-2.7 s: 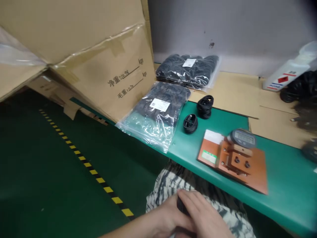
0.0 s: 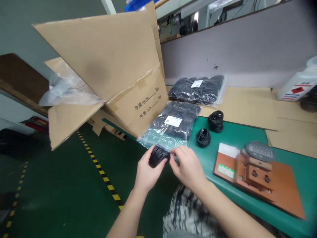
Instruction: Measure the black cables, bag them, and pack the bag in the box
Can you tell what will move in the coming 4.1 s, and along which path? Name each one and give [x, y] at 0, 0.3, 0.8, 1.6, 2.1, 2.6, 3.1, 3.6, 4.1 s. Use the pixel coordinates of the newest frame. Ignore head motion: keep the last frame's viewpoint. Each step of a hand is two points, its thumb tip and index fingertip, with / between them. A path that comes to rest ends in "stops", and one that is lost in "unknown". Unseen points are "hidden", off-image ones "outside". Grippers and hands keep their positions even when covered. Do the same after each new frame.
bundle of coiled black cables: [158, 157] [154, 154] [170, 143] [179, 144] stops
left hand: [163, 159]/[154, 146] [159, 156]/[150, 144] [171, 146]/[166, 132] [176, 154]/[176, 136] [175, 154]/[182, 141] [175, 152]/[188, 142] [180, 154]/[189, 140] [180, 157]/[187, 144] [180, 158]/[186, 141]
right hand: [174, 157]/[172, 156] [173, 154]/[172, 158] [174, 155]/[172, 161] [181, 160]/[181, 159] [183, 160]/[182, 164] [184, 161]/[181, 162] stops

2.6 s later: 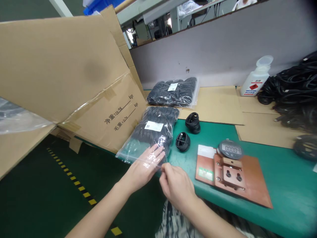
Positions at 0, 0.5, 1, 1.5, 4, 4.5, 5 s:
bundle of coiled black cables: [192, 122] [192, 122] [192, 122] [192, 122] [199, 121] [195, 153] [198, 216]
left hand: [156, 165]/[167, 153] [161, 166]/[168, 150] [162, 168]/[168, 153] [162, 170]/[167, 150] [208, 130]/[200, 113] [205, 153]/[198, 144] [207, 233]/[200, 191]

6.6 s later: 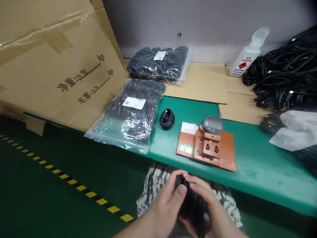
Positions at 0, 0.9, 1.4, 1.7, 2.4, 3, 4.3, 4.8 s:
bundle of coiled black cables: [191, 202] [188, 200] [185, 198] [186, 201] [184, 201] [183, 201] [189, 206] [191, 208]
left hand: [185, 183]/[189, 176] [194, 204]/[191, 184] [191, 206]/[184, 188] [186, 199]/[185, 185] [185, 192]/[188, 182] [186, 203]/[187, 184] [183, 200]/[187, 185] [183, 203]/[189, 189]
right hand: [181, 212]/[191, 184] [184, 230]/[188, 185] [183, 225]/[188, 186] [182, 225]/[187, 185] [178, 224]/[182, 181] outside/[176, 176] outside/[188, 187] outside/[194, 186]

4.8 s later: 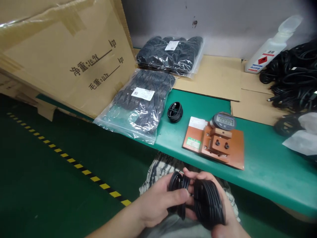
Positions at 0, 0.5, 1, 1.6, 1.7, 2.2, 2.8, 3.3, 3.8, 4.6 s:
bundle of coiled black cables: [196, 198] [188, 192] [193, 197] [185, 192] [184, 193] [181, 189] [177, 186] [171, 185] [172, 186] [175, 187]
left hand: [189, 192]/[193, 181] [193, 199]/[192, 177] [184, 191]/[193, 181] [184, 192]/[189, 180] [183, 189]/[187, 179] [182, 187]/[188, 177] [186, 207]/[185, 176] [182, 212]/[179, 175] [188, 206]/[183, 179] [179, 216]/[167, 156]
right hand: outside/[198, 179] [183, 216]/[190, 177] outside/[196, 179] [174, 223]/[184, 168] [174, 229]/[185, 166] [181, 221]/[188, 170] [179, 197]/[177, 172] [175, 202]/[168, 167] [174, 206]/[169, 170] [167, 194]/[164, 168]

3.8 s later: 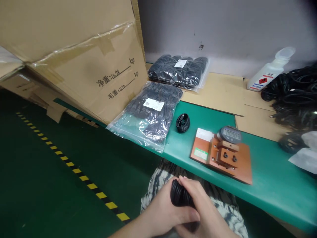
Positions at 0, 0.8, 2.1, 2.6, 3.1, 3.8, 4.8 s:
bundle of coiled black cables: [182, 195] [185, 197] [122, 169] [128, 144] [126, 139] [111, 135] [119, 138]
left hand: [200, 216]/[192, 188] [189, 228]/[175, 164] [132, 171]/[122, 154] [134, 145]/[125, 129] [135, 138]/[126, 124] [121, 135]/[107, 123] [128, 138]/[113, 126]
right hand: [183, 218]/[180, 179] [178, 203]/[174, 176] [147, 175]/[143, 163] [141, 137]/[140, 141] [141, 141]/[138, 141] [130, 142]/[130, 141] [139, 145]/[138, 137]

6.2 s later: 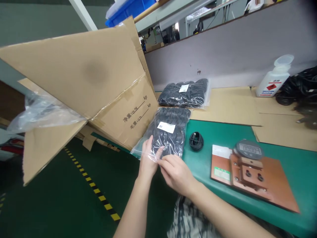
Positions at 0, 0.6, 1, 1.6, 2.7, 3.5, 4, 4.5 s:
small bundle of coiled black cable: [196, 141] [196, 141] [196, 141] [196, 141] [198, 137] [223, 210] [218, 212] [218, 217]
left hand: [161, 146]/[152, 135] [157, 153]/[156, 138] [160, 155]/[162, 141] [162, 154]/[163, 138] [205, 142]/[200, 129] [223, 211]/[229, 191] [211, 204]/[220, 188] outside/[204, 182]
right hand: [163, 164]/[158, 165] [164, 165]/[158, 165] [163, 166]/[158, 167] [164, 165]/[158, 167] [208, 215]/[201, 217] outside/[227, 183] [216, 237]/[220, 186] [223, 236]/[217, 192]

